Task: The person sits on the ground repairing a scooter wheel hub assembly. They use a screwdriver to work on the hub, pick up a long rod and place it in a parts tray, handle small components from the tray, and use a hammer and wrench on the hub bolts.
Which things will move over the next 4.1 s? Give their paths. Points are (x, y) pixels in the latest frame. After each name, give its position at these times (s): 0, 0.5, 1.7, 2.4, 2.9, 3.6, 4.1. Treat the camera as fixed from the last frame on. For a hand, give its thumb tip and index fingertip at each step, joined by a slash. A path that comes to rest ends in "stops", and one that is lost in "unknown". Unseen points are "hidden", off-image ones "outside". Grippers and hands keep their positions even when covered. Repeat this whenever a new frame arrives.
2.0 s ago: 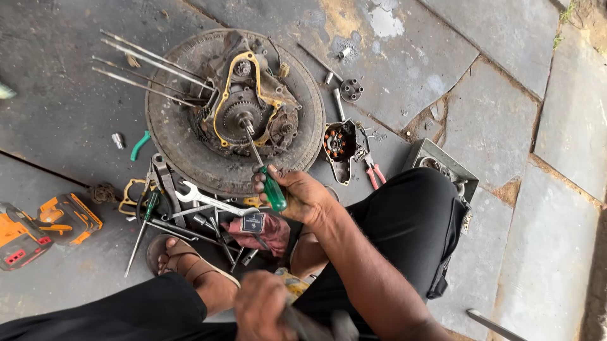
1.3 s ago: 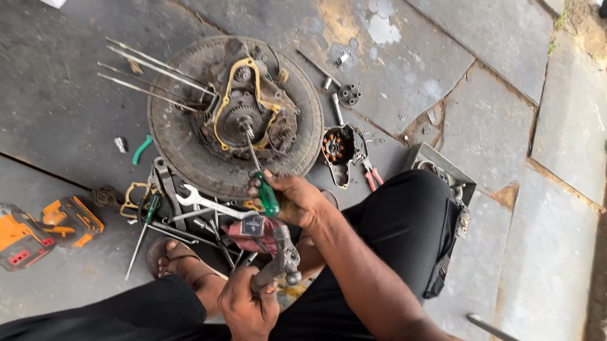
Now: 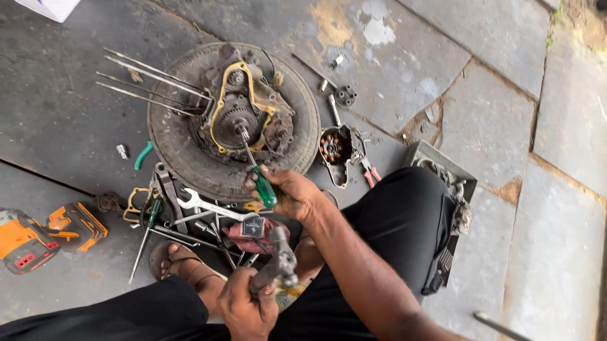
screwdriver with translucent green handle: (256, 170) (257, 172) (253, 176) (252, 177) (245, 181) stops
ball-peen hammer: (268, 273) (249, 245) (260, 252) (226, 252) (215, 251) (243, 280) (252, 279)
left hand: (268, 278)/(257, 279) (254, 256)/(253, 266) (265, 265)/(262, 277) (237, 263)/(251, 274) (230, 262)/(247, 274) (223, 280)/(253, 278) (233, 268)/(257, 282)
right hand: (264, 167)/(254, 176) (264, 169)/(256, 179) (260, 173)/(252, 182) (258, 174)/(252, 180) (246, 180)/(241, 182) (236, 198)/(242, 192) (234, 194)/(242, 189)

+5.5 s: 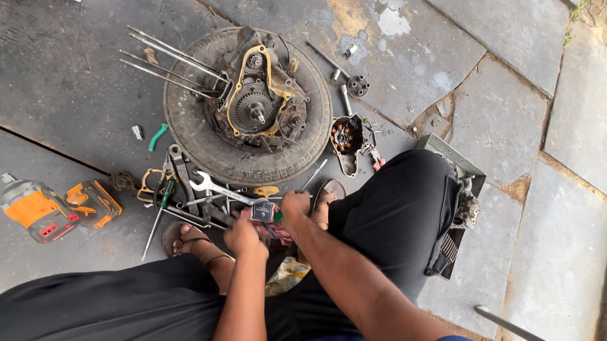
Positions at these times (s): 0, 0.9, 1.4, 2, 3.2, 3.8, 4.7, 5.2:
screwdriver with translucent green handle: (302, 189) (271, 190) stops
ball-peen hammer: (228, 221) (222, 211) (226, 210) (227, 212) (223, 211) (213, 222) stops
maroon rag: (275, 230) (275, 230) (275, 230) (275, 230) (275, 230) (261, 219) (242, 213) (228, 208)
small black box: (263, 212) (263, 212) (263, 212) (263, 212) (263, 212) (252, 195) hidden hidden
left hand: (244, 212)/(247, 214) (242, 212)/(234, 220) (250, 209)/(241, 219) (251, 210)/(241, 220) (239, 209)/(234, 218) (250, 208)/(235, 205) (248, 190)/(247, 192) (178, 199)/(160, 195)
right hand: (289, 197)/(289, 197) (276, 122)/(281, 121) (279, 110)/(286, 106) (286, 109)/(282, 101) (278, 100)/(270, 80) (270, 210)/(278, 210) (254, 192)/(247, 202) (238, 194)/(227, 201)

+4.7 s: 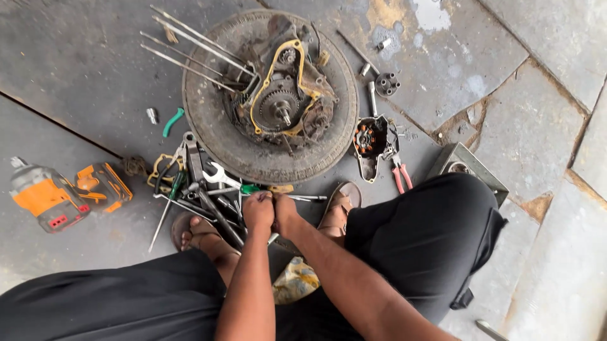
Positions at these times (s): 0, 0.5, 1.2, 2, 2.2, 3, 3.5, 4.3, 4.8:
long screwdriver with green and black handle: (165, 210) (170, 215) (215, 195) (303, 155) (302, 148) (317, 143) (375, 133) (394, 76) (388, 68)
maroon rag: (260, 212) (248, 208) (336, 227) (295, 226) stops
small black box: hidden hidden (322, 178) (314, 180) (313, 181) (308, 184) hidden hidden hidden
left hand: (269, 192)/(267, 193) (197, 192)/(180, 186) (224, 167)/(215, 153) (257, 175)/(248, 178) (265, 171)/(260, 175) (290, 180)/(284, 177) (326, 177)/(319, 160) (263, 94)/(243, 78) (272, 106)/(247, 95)
right hand: (274, 193)/(265, 203) (259, 196)/(248, 202) (339, 206)/(329, 196) (310, 183)/(313, 165) (310, 187)/(312, 170) (311, 175)/(313, 170) (341, 160)/(334, 147) (370, 105)/(379, 112) (362, 106)/(373, 113)

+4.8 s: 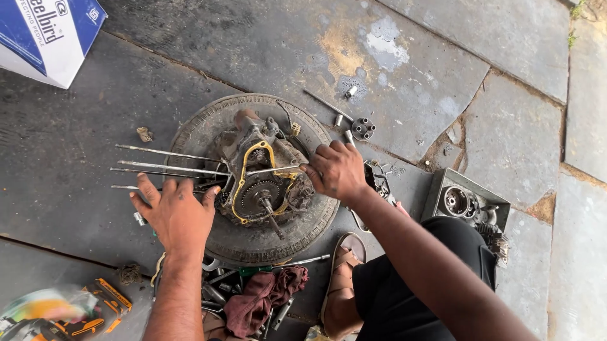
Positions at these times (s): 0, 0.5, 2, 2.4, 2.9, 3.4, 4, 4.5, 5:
long screwdriver with green and black handle: (289, 168) (266, 186) (426, 137) (443, 136) (341, 124) (291, 166) (259, 205) (214, 192) (206, 185)
engine crankcase with yellow gasket and long studs: (264, 180) (264, 177) (240, 159) stops
left hand: (215, 191)/(187, 188) (253, 205)/(198, 200) (277, 193)/(275, 185) (327, 205)/(323, 199) (301, 234)/(292, 218) (247, 282)/(239, 277) (255, 242)/(249, 242) (199, 228)/(194, 231) (199, 213)/(190, 223)
right hand: (303, 164)/(317, 165) (279, 171)/(294, 163) (436, 161)/(440, 179) (436, 155)/(428, 164) (345, 146)/(345, 144) (316, 193)/(323, 189) (258, 231)/(252, 230) (253, 176)/(260, 176) (257, 175)/(267, 173)

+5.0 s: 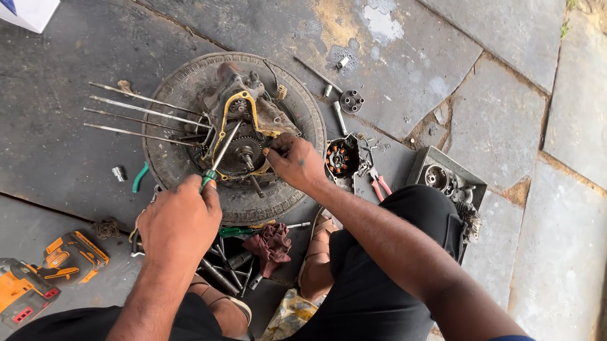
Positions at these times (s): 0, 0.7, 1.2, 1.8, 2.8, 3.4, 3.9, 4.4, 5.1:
long screwdriver with green and black handle: (219, 158) (223, 160) (189, 153) (189, 160) hidden hidden (162, 148) (91, 135) (168, 179)
left hand: (210, 186)/(200, 195) (209, 191)/(200, 177) (154, 177)/(156, 158) (151, 185)/(154, 165) unknown
right hand: (268, 153)/(276, 152) (268, 153)/(279, 148) (259, 144)/(268, 132) (276, 141)/(281, 142) (458, 225)/(452, 229) (439, 227)/(433, 228) (509, 165)/(499, 162) (231, 173)/(261, 144) (244, 172)/(259, 155)

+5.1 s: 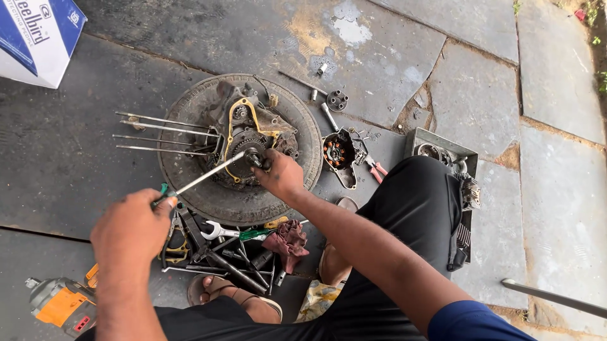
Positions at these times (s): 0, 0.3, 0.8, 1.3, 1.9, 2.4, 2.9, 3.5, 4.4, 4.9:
long screwdriver with green and black handle: (194, 182) (194, 170) (178, 142) (184, 159) (186, 163) (209, 193) (208, 179) (203, 182) (203, 166) (193, 160)
left hand: (170, 197)/(156, 195) (178, 185)/(166, 188) (155, 144)/(145, 140) (164, 171)/(159, 172) (162, 176)/(152, 179) (204, 210)/(188, 221) (196, 188)/(178, 210) (201, 190)/(179, 213) (190, 173)/(166, 192) (186, 166)/(160, 180)
right hand: (256, 171)/(266, 154) (260, 165)/(269, 154) (258, 169)/(269, 148) (258, 165)/(272, 145) (266, 159)/(272, 144) (270, 159)/(273, 147) (236, 82)/(242, 65) (226, 98)/(228, 79) (260, 125)/(255, 102) (246, 146)/(253, 157)

